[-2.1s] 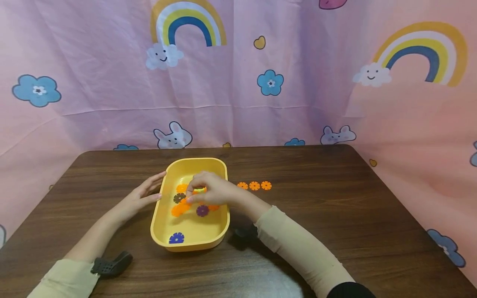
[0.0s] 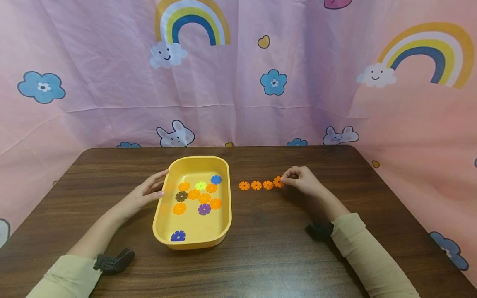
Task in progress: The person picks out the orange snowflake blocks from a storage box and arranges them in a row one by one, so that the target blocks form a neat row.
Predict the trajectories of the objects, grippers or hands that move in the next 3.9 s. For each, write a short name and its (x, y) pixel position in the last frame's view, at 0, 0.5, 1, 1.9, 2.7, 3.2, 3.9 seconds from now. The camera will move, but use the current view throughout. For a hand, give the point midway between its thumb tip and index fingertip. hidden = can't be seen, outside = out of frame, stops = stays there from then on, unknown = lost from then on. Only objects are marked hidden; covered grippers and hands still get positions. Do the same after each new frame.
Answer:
right hand: (274, 180) (275, 183) (274, 183) (274, 182) (255, 171) (219, 185) (186, 205)

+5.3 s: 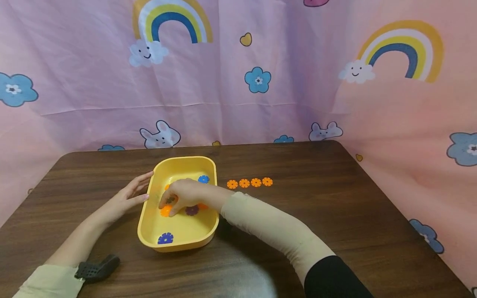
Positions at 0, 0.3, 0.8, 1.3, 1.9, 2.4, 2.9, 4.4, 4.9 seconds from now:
orange snowflake block: (166, 211) (168, 210) (170, 210) (168, 209) (171, 197) (194, 188) (219, 188) (277, 181) (278, 181)
right hand: (158, 212) (159, 211) (162, 208) (163, 205) (167, 192) (190, 184) (216, 186) (274, 179) (274, 181)

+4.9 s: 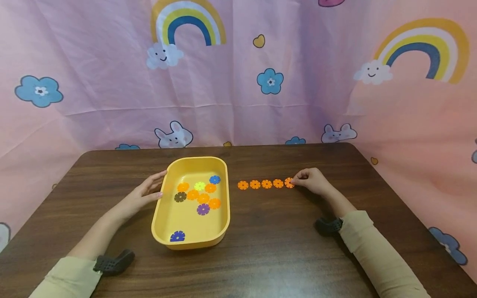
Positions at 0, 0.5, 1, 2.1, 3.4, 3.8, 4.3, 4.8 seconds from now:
right hand: (285, 182) (285, 182) (285, 177) (234, 181) (204, 196) (204, 198) (208, 202) (206, 205)

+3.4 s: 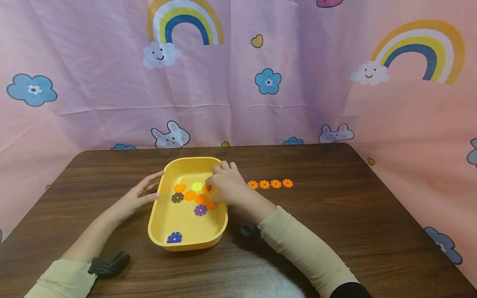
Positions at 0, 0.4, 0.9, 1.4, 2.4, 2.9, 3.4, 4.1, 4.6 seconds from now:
orange snowflake block: (212, 204) (212, 204) (211, 204) (210, 204) (208, 204) (207, 205) (206, 206) (209, 190) (236, 181)
right hand: (201, 197) (202, 199) (205, 203) (203, 205) (202, 205) (202, 205) (199, 201) (207, 187) (233, 179)

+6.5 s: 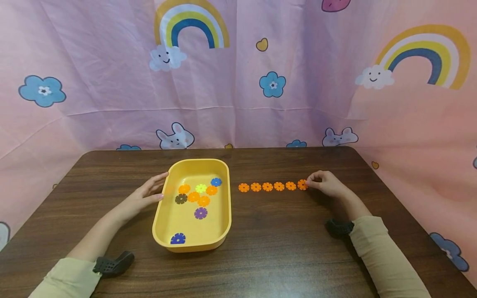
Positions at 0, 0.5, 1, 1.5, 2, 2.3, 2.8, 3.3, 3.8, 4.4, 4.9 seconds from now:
right hand: (299, 184) (299, 184) (298, 185) (295, 177) (271, 177) (251, 180) (217, 187) (202, 194) (199, 197) (198, 201) (198, 201)

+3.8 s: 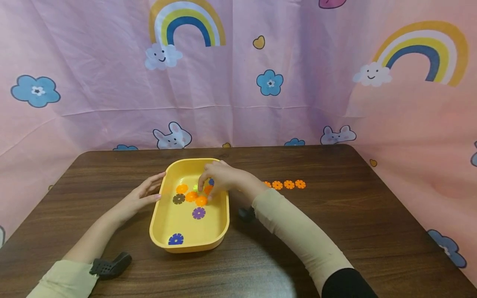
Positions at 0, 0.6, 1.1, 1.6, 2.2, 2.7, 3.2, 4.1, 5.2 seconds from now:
orange snowflake block: (201, 200) (201, 201) (201, 201) (198, 203) (188, 207) (189, 208) (193, 208) (195, 194) (270, 179)
right hand: (197, 196) (196, 201) (196, 201) (196, 200) (185, 203) (181, 208) (184, 205) (193, 189) (266, 177)

